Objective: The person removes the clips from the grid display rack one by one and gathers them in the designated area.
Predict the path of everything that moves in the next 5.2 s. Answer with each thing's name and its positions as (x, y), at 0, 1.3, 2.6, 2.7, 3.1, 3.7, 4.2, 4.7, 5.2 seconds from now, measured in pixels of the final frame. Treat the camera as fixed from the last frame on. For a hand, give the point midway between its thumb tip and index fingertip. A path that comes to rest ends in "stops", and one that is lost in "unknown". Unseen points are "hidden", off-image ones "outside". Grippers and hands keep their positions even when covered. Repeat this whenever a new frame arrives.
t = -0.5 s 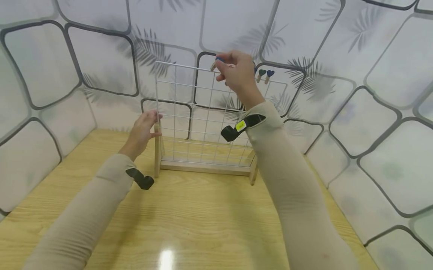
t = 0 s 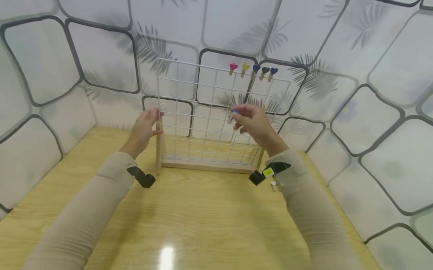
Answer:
light blue heart clip: (233, 116) (289, 179) (294, 187) stops
right hand: (231, 112) (288, 171) (295, 179) (295, 174) (284, 150) (273, 116) (258, 86) (249, 62) (231, 66)

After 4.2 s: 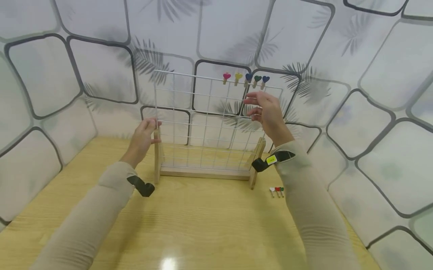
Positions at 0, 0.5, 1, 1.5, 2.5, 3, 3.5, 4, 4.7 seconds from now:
pink heart clip: (226, 78) (226, 78) (225, 79) (229, 84) (285, 158) (297, 182) (299, 191) (298, 193) (297, 194)
right hand: (251, 93) (241, 71) (224, 75) (231, 80) (283, 157) (295, 179) (297, 192) (298, 192) (287, 153)

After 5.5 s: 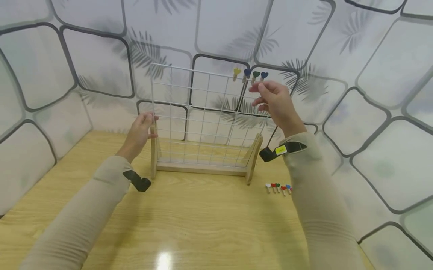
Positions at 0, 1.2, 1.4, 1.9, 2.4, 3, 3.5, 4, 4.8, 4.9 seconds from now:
yellow heart clip: (236, 73) (236, 65) (238, 79) (272, 122) (289, 157) (304, 187) (300, 192) stops
right hand: (254, 86) (236, 63) (240, 74) (269, 120) (289, 153) (303, 187) (301, 191) (297, 165) (268, 96) (265, 89)

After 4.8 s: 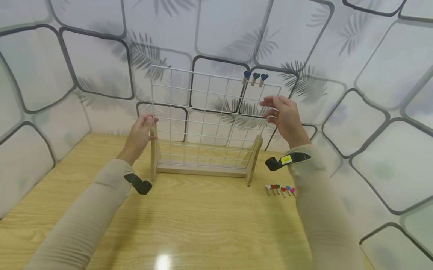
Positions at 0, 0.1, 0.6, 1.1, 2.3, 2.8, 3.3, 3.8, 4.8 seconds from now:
navy heart clip: (246, 76) (246, 76) (246, 74) (244, 78) (269, 166) (274, 194) (272, 199) stops
right hand: (268, 98) (265, 91) (246, 70) (247, 74) (267, 163) (273, 193) (271, 197) (273, 178) (269, 82)

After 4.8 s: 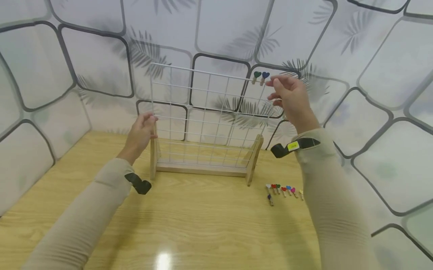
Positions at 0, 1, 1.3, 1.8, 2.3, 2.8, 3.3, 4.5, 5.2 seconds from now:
dark green heart clip: (256, 76) (254, 78) (252, 78) (251, 69) (261, 115) (275, 160) (281, 187) (274, 199) (274, 199)
right hand: (270, 81) (257, 74) (255, 74) (252, 68) (257, 117) (271, 160) (278, 187) (276, 139) (267, 73)

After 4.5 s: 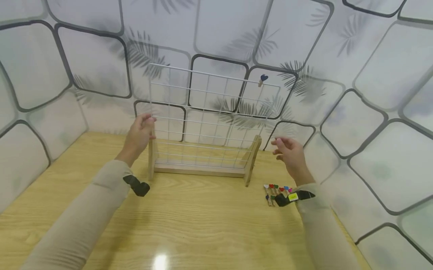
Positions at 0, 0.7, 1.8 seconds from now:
navy heart clip: (262, 79) (263, 79) (268, 160)
right hand: (275, 140) (266, 74) (268, 155)

